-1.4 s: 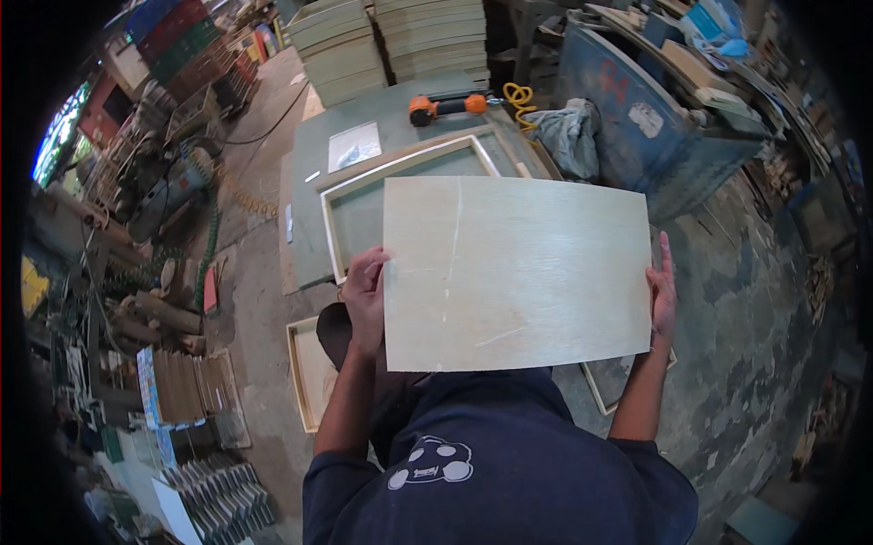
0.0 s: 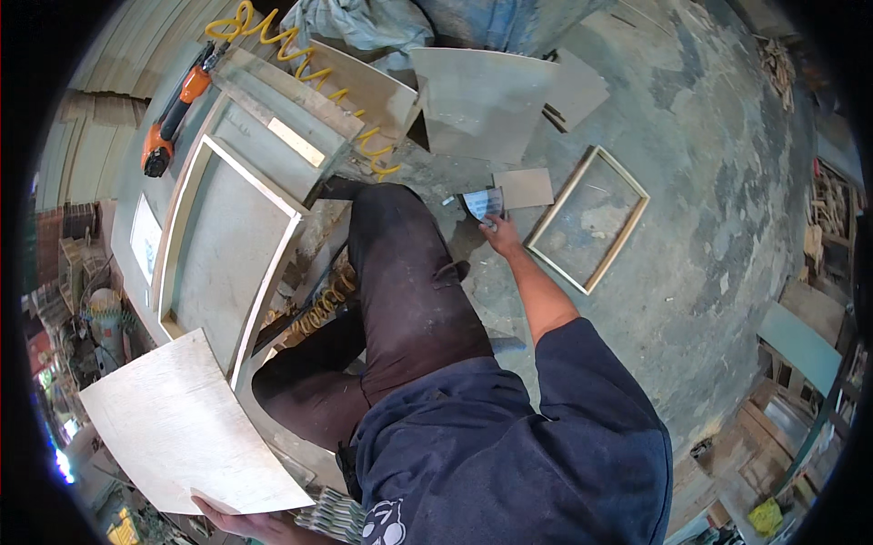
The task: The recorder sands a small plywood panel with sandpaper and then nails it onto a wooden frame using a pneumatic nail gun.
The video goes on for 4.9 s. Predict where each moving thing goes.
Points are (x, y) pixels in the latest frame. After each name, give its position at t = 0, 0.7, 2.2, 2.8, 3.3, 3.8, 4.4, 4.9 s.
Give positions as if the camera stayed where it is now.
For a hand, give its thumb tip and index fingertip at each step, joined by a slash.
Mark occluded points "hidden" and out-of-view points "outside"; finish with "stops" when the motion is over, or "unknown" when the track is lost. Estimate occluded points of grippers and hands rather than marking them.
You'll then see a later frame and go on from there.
light plywood panel: (184, 436) (213, 338) (402, 387) (444, 354) (450, 341) (446, 343) (449, 340) (451, 337)
sandpaper sheet with blue-printed back: (482, 206) (551, 164) (444, 283) (383, 381) (390, 357) (421, 353) (431, 304) (440, 241)
left hand: (194, 494)/(193, 476) (245, 438)/(232, 416) (303, 382)/(265, 329) (353, 338)/(368, 311) (368, 335)/(351, 298) (364, 352)/(352, 313) (362, 344)/(356, 306) (360, 343)/(357, 305)
right hand: (483, 225)/(491, 215) (543, 194)/(544, 180) (469, 261)/(458, 236) (428, 410)/(408, 363) (410, 359)/(392, 331) (444, 358)/(397, 360) (463, 310)/(412, 308) (462, 272)/(417, 266)

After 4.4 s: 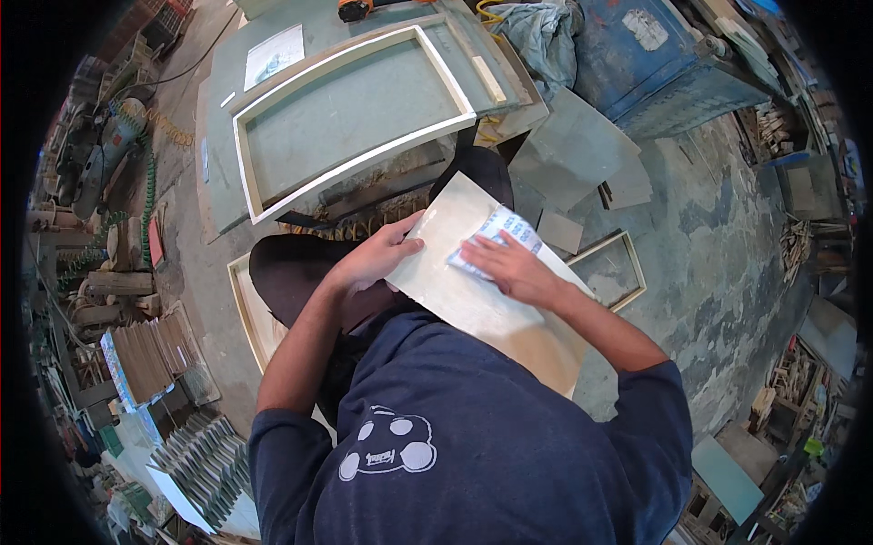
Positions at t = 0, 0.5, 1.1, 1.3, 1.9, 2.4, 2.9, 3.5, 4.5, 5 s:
light plywood panel: (494, 279) (497, 278) (496, 279) (492, 276) (490, 274) (488, 270) (485, 253) (487, 264) (512, 229) (510, 224)
sandpaper sheet with blue-printed back: (496, 243) (525, 204) (529, 214) (488, 245) (483, 250) (484, 244) (464, 206) (478, 184) (560, 296) (527, 273)
left hand: (423, 244)/(428, 218) (422, 243)/(430, 217) (424, 241)/(430, 215) (424, 244)/(434, 217) (426, 229)/(437, 209) (427, 227)/(438, 207) (417, 268)/(427, 226) (411, 268)/(427, 233) (465, 255)/(474, 228) (460, 252)/(468, 224)
right hand: (504, 271)/(472, 243) (513, 245)/(488, 218) (506, 256)/(484, 228) (492, 278)/(463, 252) (480, 301)/(447, 269) (481, 279)/(451, 253) (455, 240)/(430, 215) (458, 227)/(436, 204) (529, 297)/(525, 263) (510, 290)/(500, 260)

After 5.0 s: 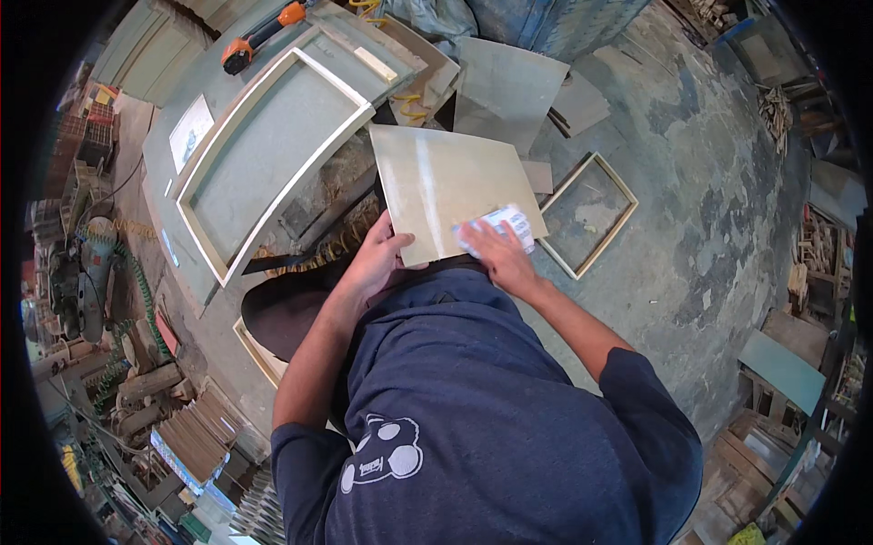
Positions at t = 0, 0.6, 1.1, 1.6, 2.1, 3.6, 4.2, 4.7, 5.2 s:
light plywood panel: (454, 191) (452, 189) (456, 214) (449, 212) (447, 214) (443, 213) (453, 211) (549, 219) (661, 198)
sandpaper sheet with blue-printed back: (496, 232) (513, 228) (495, 214) (468, 213) (464, 212) (431, 233) hidden hidden (649, 215)
left hand: (415, 237)/(415, 207) (416, 235)/(417, 206) (396, 249)/(403, 220) (368, 259)/(370, 227) (410, 264)/(410, 260) (358, 236)/(364, 220) (369, 241)/(376, 221) (450, 204)/(456, 186) (449, 192)/(447, 179)
right hand: (486, 254)/(463, 228) (489, 252)/(473, 222) (482, 239)/(461, 212) (445, 232)/(427, 203) (444, 232)/(424, 203) (427, 260)/(393, 243) (533, 149)/(525, 120) (643, 230)/(634, 219) (637, 218)/(641, 188)

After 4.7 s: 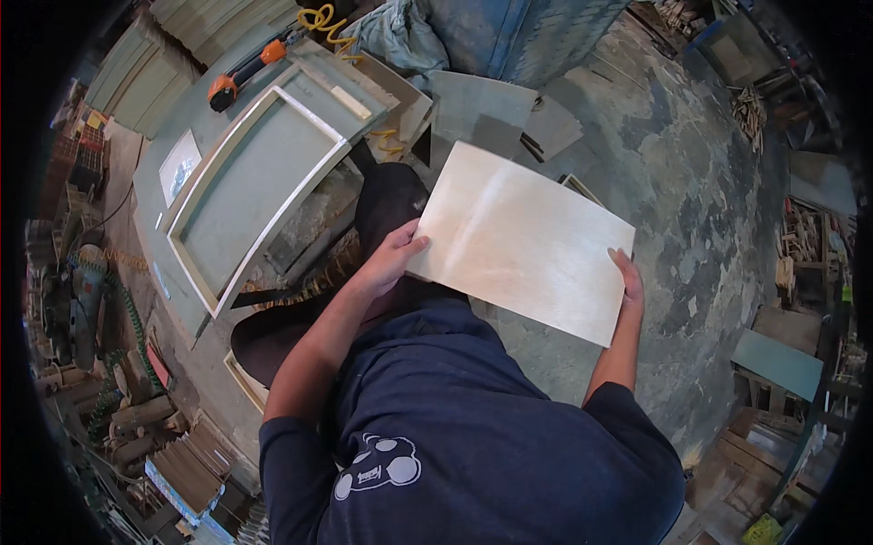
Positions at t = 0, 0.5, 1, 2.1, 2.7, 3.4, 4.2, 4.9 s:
light plywood panel: (522, 243) (633, 211) (568, 212) (477, 144) (401, 202) (430, 209) (439, 237) (397, 204)
sandpaper sheet with blue-printed back: hidden (626, 229) (550, 226) (662, 210) (609, 138) (496, 155) (512, 190) (564, 170)
left hand: (425, 236)/(430, 218) (423, 224)/(422, 211) (405, 233)/(411, 222) (325, 208)/(281, 183) (327, 245)/(331, 233) (387, 256)/(390, 233) (395, 269)/(408, 245) (327, 250)/(325, 239)
right hand: (617, 244)/(608, 234) (610, 233)/(612, 203) (541, 244)/(529, 215) (647, 195)/(636, 174) (594, 143)/(595, 129) (476, 196)/(436, 161) (509, 237)/(463, 209) (535, 151)/(534, 119)

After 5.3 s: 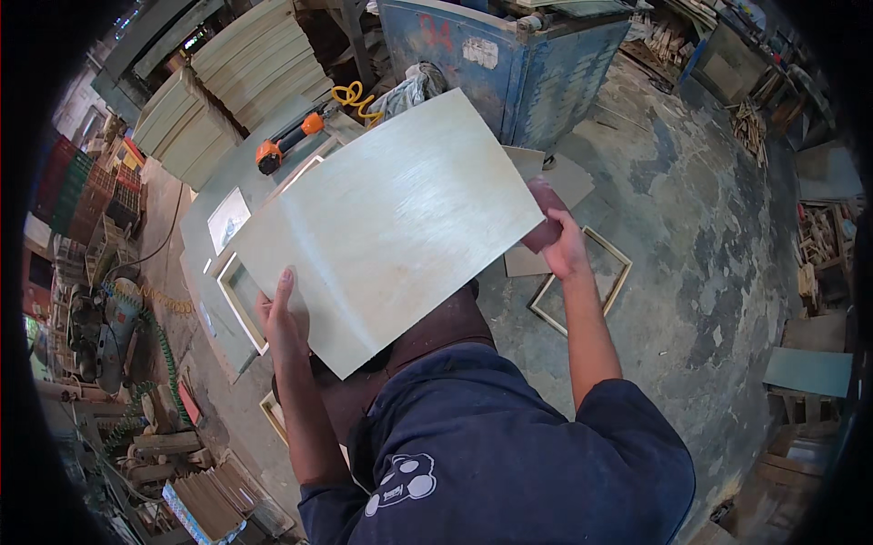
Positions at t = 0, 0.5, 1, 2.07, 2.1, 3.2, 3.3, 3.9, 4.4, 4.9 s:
light plywood panel: (389, 225) (392, 247) (288, 265) (290, 248) (288, 250) (303, 244) (302, 243) (301, 239) (303, 242) (294, 243)
sandpaper sheet with blue-printed back: (544, 215) (530, 201) (511, 308) stops
left hand: (286, 271)/(285, 262) (290, 285)/(301, 275) (206, 356)/(215, 338) (233, 303)/(231, 298) (235, 304)/(232, 299) (241, 300)/(239, 295) (241, 297)/(240, 293) (245, 295)/(242, 290) (243, 296)/(239, 293) (265, 334)/(252, 326)
right hand: (551, 213)/(544, 199) (552, 196)/(530, 189) (531, 259)/(549, 240) (368, 177)/(363, 169) (369, 178)/(364, 170) (378, 187)/(378, 176) (377, 187)/(377, 177) (380, 184)/(379, 174) (377, 186)/(377, 174) (395, 210)/(386, 188)

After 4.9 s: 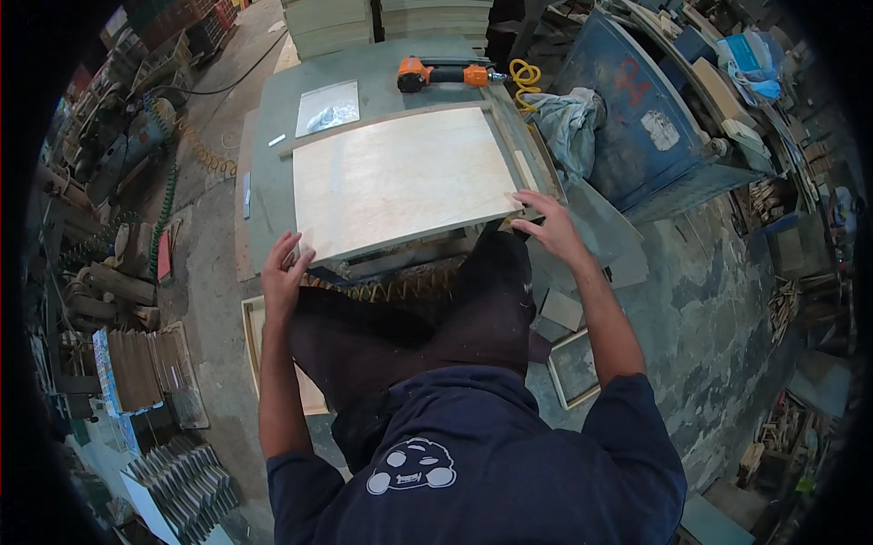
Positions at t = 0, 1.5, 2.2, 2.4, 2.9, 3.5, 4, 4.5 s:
left hand: (309, 250)/(297, 233) (321, 256)/(312, 240) (350, 190)/(339, 169) (349, 175)/(339, 159) (356, 157)/(340, 143) (349, 153)/(337, 139) (328, 196)/(306, 162) (318, 203)/(310, 199)
right hand: (517, 215)/(520, 190) (533, 205)/(526, 194) (442, 187)/(443, 158) (442, 191)/(442, 163) (431, 224)/(427, 191) (426, 233)/(412, 216) (425, 240)/(417, 216) (497, 170)/(509, 155)

